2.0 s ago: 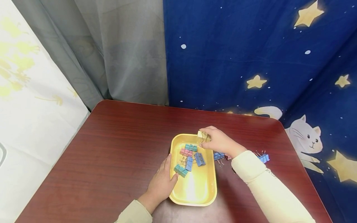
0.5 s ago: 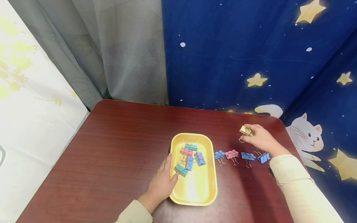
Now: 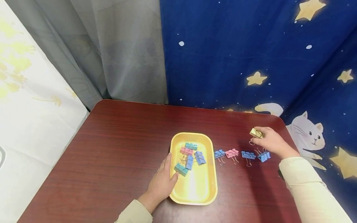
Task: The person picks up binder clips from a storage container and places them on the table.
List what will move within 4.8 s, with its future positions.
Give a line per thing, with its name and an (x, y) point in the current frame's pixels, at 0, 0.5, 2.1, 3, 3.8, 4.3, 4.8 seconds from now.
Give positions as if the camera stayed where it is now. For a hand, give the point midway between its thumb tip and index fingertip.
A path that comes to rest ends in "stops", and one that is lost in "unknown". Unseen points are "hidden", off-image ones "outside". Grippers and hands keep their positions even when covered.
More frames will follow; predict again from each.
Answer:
yellow binder clip: (256, 133) (265, 139) (276, 152) stops
right hand: (251, 135) (261, 141) (274, 155) stops

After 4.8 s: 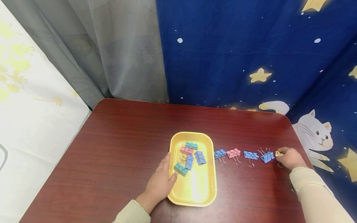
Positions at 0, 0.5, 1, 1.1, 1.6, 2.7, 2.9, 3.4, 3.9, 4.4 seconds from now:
right hand: (277, 157) (277, 148) (260, 139) (256, 140) (235, 142) (193, 162) (186, 168) (181, 172) (178, 172) (176, 172)

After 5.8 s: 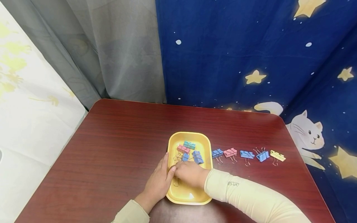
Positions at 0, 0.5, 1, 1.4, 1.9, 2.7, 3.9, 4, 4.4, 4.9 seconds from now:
green binder clip: hidden hidden hidden hidden hidden (193, 156) (216, 158) (217, 159) (220, 164) (219, 169)
right hand: (171, 177) (172, 180) (173, 179) (175, 178) (179, 173) (190, 158) (212, 158) (214, 160) (216, 164) (216, 170)

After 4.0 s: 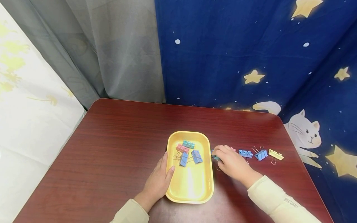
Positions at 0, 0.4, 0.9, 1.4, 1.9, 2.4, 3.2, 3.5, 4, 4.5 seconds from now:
green binder clip: (216, 158) (219, 163) (218, 168) (215, 172) hidden hidden (215, 172) (216, 172) (219, 171) (219, 171)
right hand: (213, 159) (215, 163) (215, 169) (213, 173) (211, 173) (211, 172) (211, 172) (212, 172) (217, 170) (217, 165)

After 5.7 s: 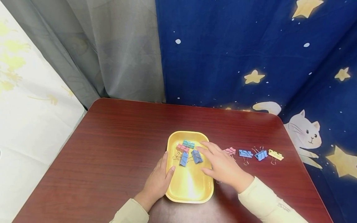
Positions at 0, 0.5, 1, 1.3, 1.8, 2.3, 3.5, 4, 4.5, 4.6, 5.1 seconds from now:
right hand: (196, 159) (184, 161) (178, 160) stops

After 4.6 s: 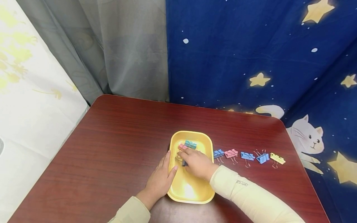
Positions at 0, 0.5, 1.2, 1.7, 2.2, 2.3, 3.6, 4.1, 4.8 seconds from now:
blue binder clip: (185, 163) (184, 163) (183, 164) (184, 160) (189, 153) (192, 152) (215, 152) (221, 156) (229, 163)
right hand: (178, 160) (178, 160) (176, 161) (177, 157) (183, 152) (185, 151) (209, 152) (216, 156) (224, 162)

